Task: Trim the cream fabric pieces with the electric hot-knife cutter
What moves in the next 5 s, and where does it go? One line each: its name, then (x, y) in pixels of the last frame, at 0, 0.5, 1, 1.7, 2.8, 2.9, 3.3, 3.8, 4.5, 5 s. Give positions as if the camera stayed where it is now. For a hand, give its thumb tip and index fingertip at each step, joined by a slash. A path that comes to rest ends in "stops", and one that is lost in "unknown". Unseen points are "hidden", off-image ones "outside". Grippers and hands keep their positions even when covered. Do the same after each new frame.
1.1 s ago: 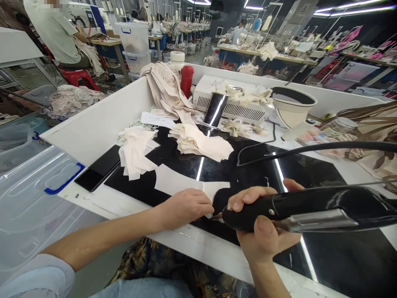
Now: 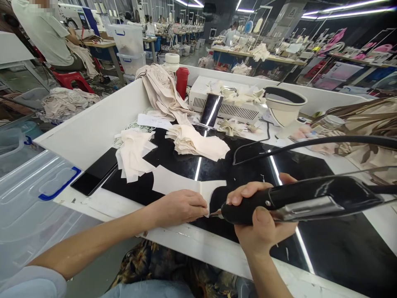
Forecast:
black electric hot-knife cutter: (297, 202) (297, 201) (291, 205) (318, 190) (322, 193) (318, 192) (321, 193) (320, 198) (313, 198) (316, 205)
cream fabric piece: (185, 185) (185, 184) (185, 185) (174, 191) stops
left hand: (205, 214)/(209, 217) (205, 215)/(209, 217) (205, 219)/(209, 216) (216, 214)/(223, 210) (217, 212)/(221, 209) (217, 212)/(221, 209) (217, 213)/(222, 209) (212, 213)/(218, 211) (205, 212)/(210, 214) (203, 213)/(210, 217)
right hand: (253, 200)/(284, 176) (250, 198)/(280, 176) (249, 205)/(278, 179) (277, 186)/(313, 169) (279, 188)/(315, 172) (275, 188)/(311, 172) (277, 190)/(309, 174) (276, 195)/(302, 180) (269, 193)/(306, 177) (270, 197)/(313, 183)

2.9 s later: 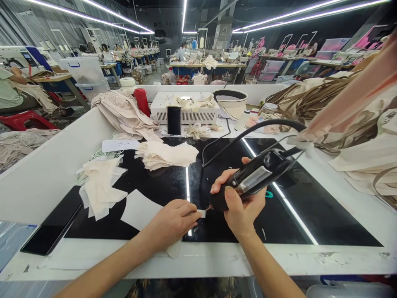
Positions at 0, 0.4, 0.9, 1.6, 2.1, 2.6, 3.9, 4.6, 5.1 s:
black electric hot-knife cutter: (252, 177) (254, 178) (254, 182) (250, 184) (253, 189) (255, 191) (247, 187) (255, 195) (252, 198)
left hand: (197, 220)/(202, 215) (197, 221)/(202, 215) (194, 223)/(199, 218) (185, 225)/(192, 224) (186, 226)/(193, 228) (183, 227)/(194, 226) (184, 228)/(194, 227) (184, 228)/(194, 227) (181, 229)/(191, 220)
right hand: (224, 184)/(245, 161) (226, 185)/(244, 163) (225, 190)/(241, 170) (221, 190)/(242, 167) (222, 193)/(247, 170) (223, 194)/(248, 173) (219, 190)/(239, 169) (222, 199)/(242, 174) (220, 203)/(241, 177)

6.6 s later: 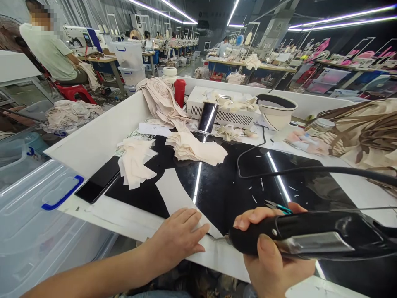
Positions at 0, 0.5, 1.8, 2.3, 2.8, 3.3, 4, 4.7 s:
black electric hot-knife cutter: (310, 236) (287, 206) (258, 189) (271, 195) (287, 202) (307, 210) (302, 214) (298, 219)
cream fabric piece: (180, 200) (179, 200) (179, 198) (172, 196) (200, 205) (192, 201) stops
left hand: (201, 253)/(208, 227) (201, 251)/(209, 226) (205, 228)/(204, 223) (198, 212)/(194, 209) (199, 209)/(194, 205) (206, 222)/(212, 224) (206, 224)/(212, 223) (203, 223)/(211, 225)
right hand: (259, 227)/(293, 201) (246, 201)/(278, 181) (232, 187)/(251, 170) unknown

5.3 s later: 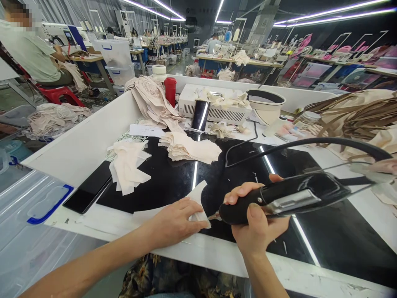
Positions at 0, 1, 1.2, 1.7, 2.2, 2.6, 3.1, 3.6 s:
black electric hot-knife cutter: (285, 199) (282, 199) (283, 198) (274, 190) (272, 187) (273, 189) (268, 193) (265, 187)
cream fabric piece: (189, 205) (196, 210) (195, 209) (196, 211) (198, 216) (187, 232) (186, 228) (186, 228)
left hand: (199, 224)/(208, 225) (200, 234)/(205, 220) (197, 228)/(203, 218) (197, 230)/(204, 218) (203, 246)/(206, 219) (200, 212)/(205, 209) (191, 216)/(198, 212) (191, 217)/(199, 213)
right hand: (247, 198)/(272, 178) (241, 197)/(267, 175) (240, 197)/(266, 175) (234, 187)/(259, 169) (231, 185)/(256, 167) (233, 190)/(259, 171) (233, 190)/(257, 173) (230, 183)/(254, 165)

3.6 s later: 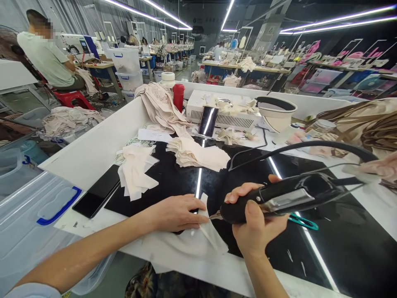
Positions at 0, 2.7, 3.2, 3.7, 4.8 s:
black electric hot-knife cutter: (279, 199) (325, 177) stops
cream fabric piece: (194, 238) (196, 151) (199, 156) stops
cream fabric piece: (137, 169) (137, 169) (137, 169) (137, 169) (179, 199)
left hand: (199, 226)/(208, 223) (180, 139)/(180, 139) (192, 153)/(195, 150) (163, 147)/(164, 143) (179, 176)/(176, 178)
right hand: (245, 195)/(271, 177) (208, 152)/(207, 149) (210, 156)/(207, 151) (205, 171)/(200, 167) (182, 198)/(183, 187)

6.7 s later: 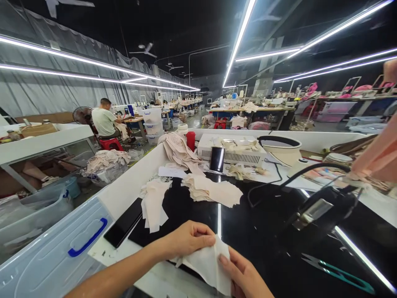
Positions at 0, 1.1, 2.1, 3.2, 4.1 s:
black electric hot-knife cutter: (311, 214) (311, 214) (334, 221) (278, 207) (276, 206)
cream fabric piece: (208, 261) (203, 251) (200, 254) (198, 251) (196, 252)
left hand: (220, 242)/(216, 245) (183, 258)/(176, 257) (240, 285)/(245, 294) (244, 271)/(250, 278) (243, 274)/(248, 278)
right hand: (220, 251)/(209, 247) (236, 274)/(227, 268) (315, 233)/(331, 209) (263, 211)/(276, 195) (261, 213)/(274, 196)

